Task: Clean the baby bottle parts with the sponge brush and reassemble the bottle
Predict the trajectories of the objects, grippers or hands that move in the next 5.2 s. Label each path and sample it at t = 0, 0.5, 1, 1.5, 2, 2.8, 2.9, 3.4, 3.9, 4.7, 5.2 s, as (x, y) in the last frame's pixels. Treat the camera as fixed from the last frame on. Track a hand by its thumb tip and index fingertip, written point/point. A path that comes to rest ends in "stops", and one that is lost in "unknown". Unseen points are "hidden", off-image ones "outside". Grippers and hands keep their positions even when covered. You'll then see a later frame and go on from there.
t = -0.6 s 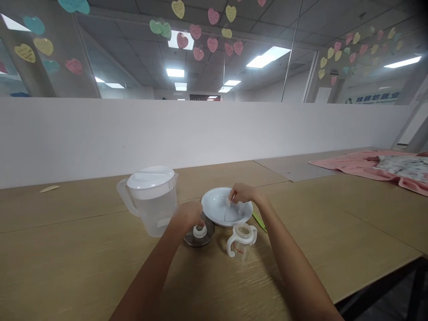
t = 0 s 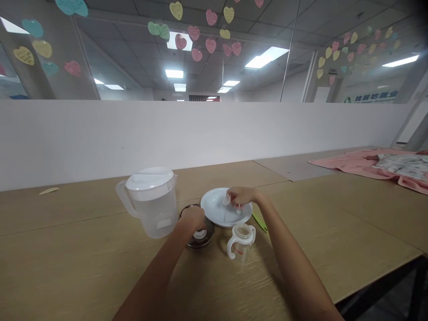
white bottle collar ring: (197, 228) (194, 225) (196, 211) (220, 187) (222, 183) (245, 224) (243, 227) stops
clear silicone bottle nipple: (228, 198) (230, 192) (240, 197) (220, 183) (221, 179) (248, 217) (243, 218) stops
right hand: (237, 207)/(231, 206) (241, 200)/(233, 198) (244, 207)/(230, 197) (213, 196)/(208, 177) (213, 180)/(210, 178) (238, 222)/(241, 216) (238, 224)/(240, 213) (247, 226)/(239, 214) (249, 222)/(242, 217) (254, 221)/(248, 224) (246, 242)/(239, 235)

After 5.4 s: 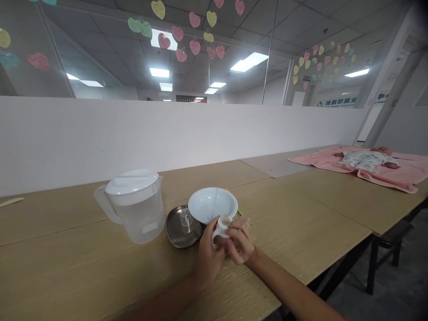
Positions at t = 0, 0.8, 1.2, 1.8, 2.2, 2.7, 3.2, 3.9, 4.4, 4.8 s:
clear dome bottle cap: (185, 221) (185, 221) (185, 221) (185, 219) (196, 206) (224, 217) stops
left hand: (229, 236)/(222, 218) (228, 236)/(223, 219) (226, 239)/(221, 219) (189, 222)/(188, 208) (204, 211)/(191, 198) (227, 224)/(223, 206) (228, 224)/(223, 208) (228, 224)/(224, 209) (227, 238)/(216, 210) (228, 239)/(217, 212)
right hand: (230, 239)/(226, 234) (225, 230)/(224, 219) (223, 228)/(225, 221) (220, 228)/(222, 218) (219, 228)/(226, 206) (219, 230)/(226, 207) (218, 229)/(226, 207) (219, 228)/(227, 207) (222, 233)/(225, 208) (225, 231)/(226, 208)

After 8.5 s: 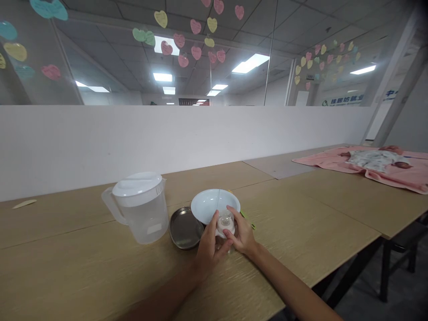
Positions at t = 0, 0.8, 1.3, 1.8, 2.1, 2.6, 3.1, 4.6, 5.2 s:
clear dome bottle cap: (226, 219) (226, 220) (227, 220) (228, 219) (229, 219) (229, 220) (230, 221) (246, 202) (231, 209)
left hand: (229, 240)/(218, 213) (229, 240)/(218, 213) (232, 244)/(218, 213) (231, 245)/(220, 213) (233, 246)/(221, 213) (233, 247)/(220, 215) (232, 249)/(221, 215) (234, 249)/(227, 217) (233, 249)/(226, 219)
right hand: (226, 231)/(227, 208) (225, 231)/(227, 209) (225, 231)/(227, 208) (228, 228)/(228, 209) (229, 226)/(228, 209) (231, 228)/(230, 208) (231, 228)/(231, 208) (241, 210)/(250, 200) (236, 212)/(230, 210)

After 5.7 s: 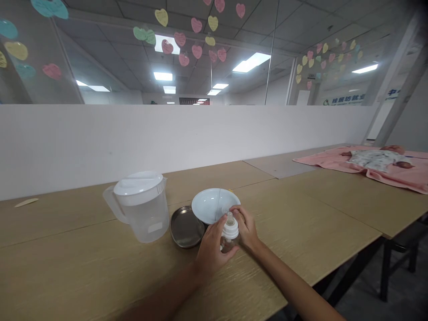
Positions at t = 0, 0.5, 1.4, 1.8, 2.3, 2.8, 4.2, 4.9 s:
white bottle collar ring: (230, 227) (230, 228) (229, 226) (230, 226) (229, 224) (234, 222) (233, 191) (225, 201)
clear silicone bottle nipple: (230, 218) (230, 219) (229, 218) (231, 218) (231, 218) (235, 215) (233, 189) (228, 197)
clear dome bottle cap: (229, 212) (226, 208) (214, 211) stops
right hand: (236, 211)/(230, 212) (238, 209)/(230, 203) (225, 228)/(228, 212) (231, 227)/(232, 203) (235, 223)/(235, 199) (232, 226)/(229, 214) (228, 194)/(235, 187) (222, 201)/(225, 200)

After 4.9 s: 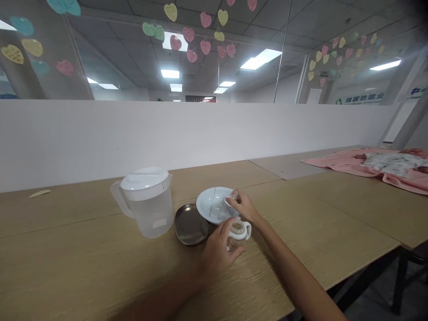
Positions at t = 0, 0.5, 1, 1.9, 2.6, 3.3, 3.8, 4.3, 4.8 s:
translucent plastic pitcher with white lid: (148, 202) (148, 202) (148, 202) (148, 202) (148, 202) (148, 202) (148, 202) (164, 193) (175, 186)
white bottle collar ring: (231, 200) (237, 191) (237, 193) (236, 196) (234, 199) (226, 202) stops
clear silicone bottle nipple: (234, 195) (239, 190) (239, 192) (238, 195) (235, 199) (226, 200) stops
left hand: (240, 249)/(238, 219) (241, 249)/(237, 219) (241, 249)/(237, 220) (241, 249)/(238, 220) (241, 249)/(238, 220) (241, 248)/(238, 218) (204, 199)/(191, 173) unknown
right hand: (227, 199)/(230, 199) (238, 189)/(238, 191) (233, 192)/(239, 193) (232, 197)/(236, 186) (232, 198)/(231, 199) (238, 201)/(233, 198) (256, 196)/(253, 196) stops

